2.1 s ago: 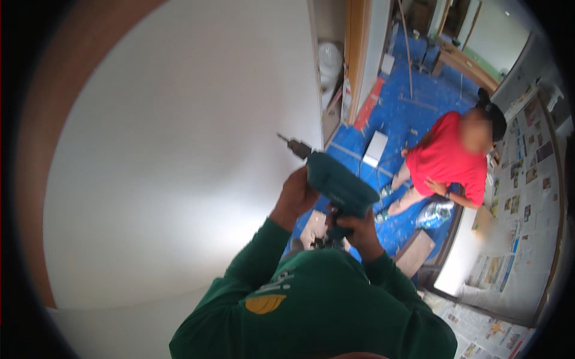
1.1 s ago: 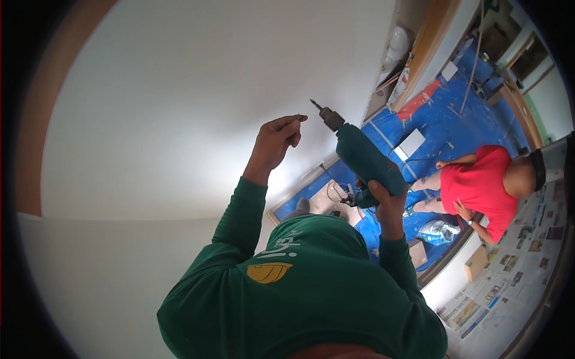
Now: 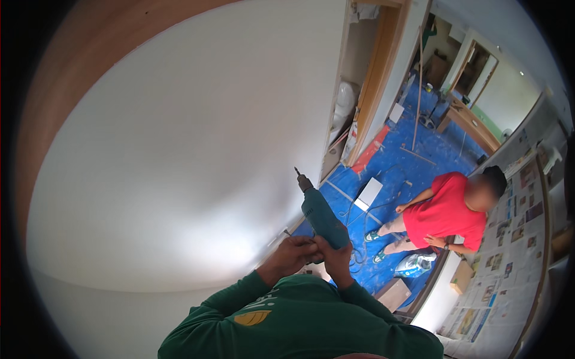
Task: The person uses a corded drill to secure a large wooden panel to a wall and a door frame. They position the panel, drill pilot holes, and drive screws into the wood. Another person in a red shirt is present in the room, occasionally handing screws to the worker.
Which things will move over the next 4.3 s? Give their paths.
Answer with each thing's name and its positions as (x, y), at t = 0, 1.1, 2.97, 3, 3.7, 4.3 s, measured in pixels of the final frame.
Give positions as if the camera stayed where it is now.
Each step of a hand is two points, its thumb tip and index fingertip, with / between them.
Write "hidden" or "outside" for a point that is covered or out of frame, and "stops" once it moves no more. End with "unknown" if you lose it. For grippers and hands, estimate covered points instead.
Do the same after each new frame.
teal corded drill with screwdriver bit: (323, 218) (320, 242) (290, 10) (290, 8) outside outside
small black screw: hidden (254, 185) outside outside outside outside
left hand: (313, 247)/(318, 245) (256, 188)/(260, 190) outside outside outside unknown
right hand: (316, 241)/(330, 221) (323, 263)/(333, 233) (301, 60)/outside (300, 61)/outside outside outside

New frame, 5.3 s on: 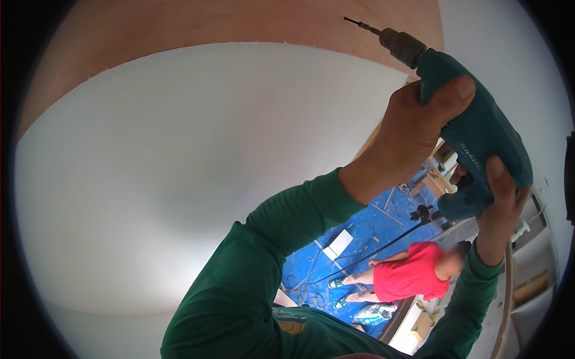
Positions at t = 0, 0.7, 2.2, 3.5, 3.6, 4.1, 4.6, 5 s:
teal corded drill with screwdriver bit: (473, 121) (480, 145) (407, 291) (490, 205) (483, 199) (523, 176) (529, 162) (543, 148)
small black screw: (351, 21) (371, 35) hidden hidden hidden hidden hidden (313, 174)
small black screw: hidden hidden (362, 205) (377, 6) (357, 3) outside hidden hidden
left hand: (463, 83)/(467, 93) (473, 105)/(472, 111) (362, 208)/(368, 209) (389, 22)/(401, 19) (379, 25)/(383, 19) outside (412, 3)/(424, 9) (164, 265)/(112, 291)
right hand: (488, 160)/(497, 137) (482, 188)/(498, 142) (396, 314)/(418, 288) (492, 237)/(488, 201) (484, 231)/(479, 195) (525, 207)/(511, 180) (537, 196)/(518, 166) (557, 179)/(533, 157)

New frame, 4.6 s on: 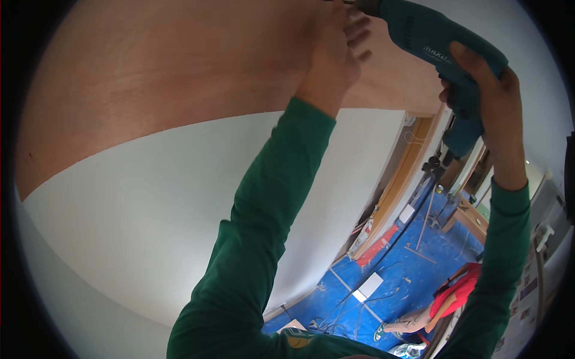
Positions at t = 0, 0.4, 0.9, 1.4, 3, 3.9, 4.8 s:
teal corded drill with screwdriver bit: (442, 45) (450, 32) (459, 36) (462, 39) (440, 17) (348, 264) (332, 292)
left hand: (339, 9)/(356, 11) (198, 162)/(147, 167) (228, 141)/(162, 144) (233, 137)/(170, 136) (231, 141)/(179, 125) unknown
right hand: (454, 51)/(453, 63) (464, 32)/(462, 51) (474, 36)/(471, 59) (478, 40)/(475, 67) (445, 26)/(456, 36) (347, 280)/(355, 262) (333, 305)/(338, 297)

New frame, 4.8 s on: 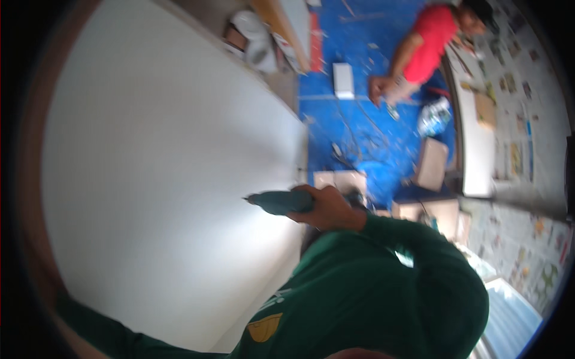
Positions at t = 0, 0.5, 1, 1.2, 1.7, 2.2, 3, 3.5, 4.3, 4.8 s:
teal corded drill with screwdriver bit: (280, 202) (285, 198) (327, 199) (345, 209) (353, 202) (358, 193) (352, 180) (370, 193) (363, 200) (357, 192)
right hand: (292, 218)/(294, 194) (292, 212)/(297, 188) (330, 216)/(334, 194) (350, 224)/(351, 203) (365, 213)/(359, 192) (366, 207)/(366, 185) (351, 195)/(362, 180) (366, 201)/(380, 195) (358, 202)/(366, 202) (354, 195)/(360, 195)

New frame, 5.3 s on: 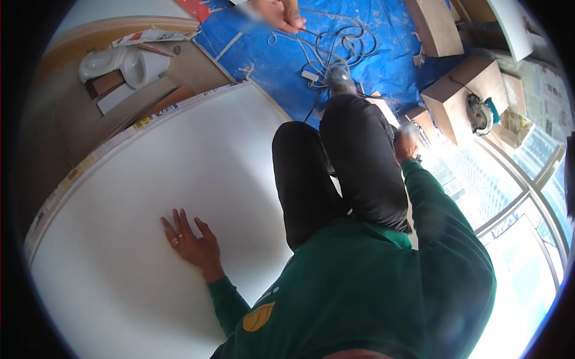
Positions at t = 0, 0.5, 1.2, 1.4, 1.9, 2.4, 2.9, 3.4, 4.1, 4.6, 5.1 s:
teal corded drill with screwdriver bit: (404, 133) hidden hidden hidden hidden (390, 60) outside hidden hidden outside outside
left hand: (192, 221)/(179, 212) (189, 205)/(175, 198) (188, 140)/(176, 123) (204, 52)/(201, 47) outside/(249, 3) outside outside unknown
right hand: (391, 140)/(400, 134) (400, 134)/(403, 128) (382, 124)/(392, 122) (388, 120)/(397, 121) (388, 115)/(401, 133) (385, 54)/(387, 72) outside/(480, 8) (488, 5)/(500, 27) outside outside outside

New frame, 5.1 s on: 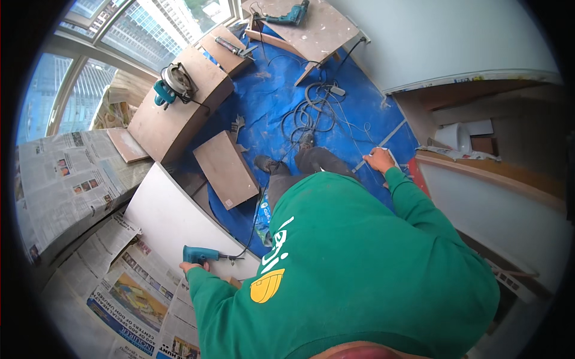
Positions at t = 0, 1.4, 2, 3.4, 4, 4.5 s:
left hand: (179, 263)/(193, 262) (211, 185)/(203, 194) (233, 3)/(226, 4) (257, 5)/(251, 6) (266, 5)/outside (257, 1)/(250, 5)
right hand: (364, 158)/(372, 156) (346, 119)/(350, 119) (312, 79)/(321, 76) (325, 47)/(337, 48) outside (323, 44)/(337, 57)

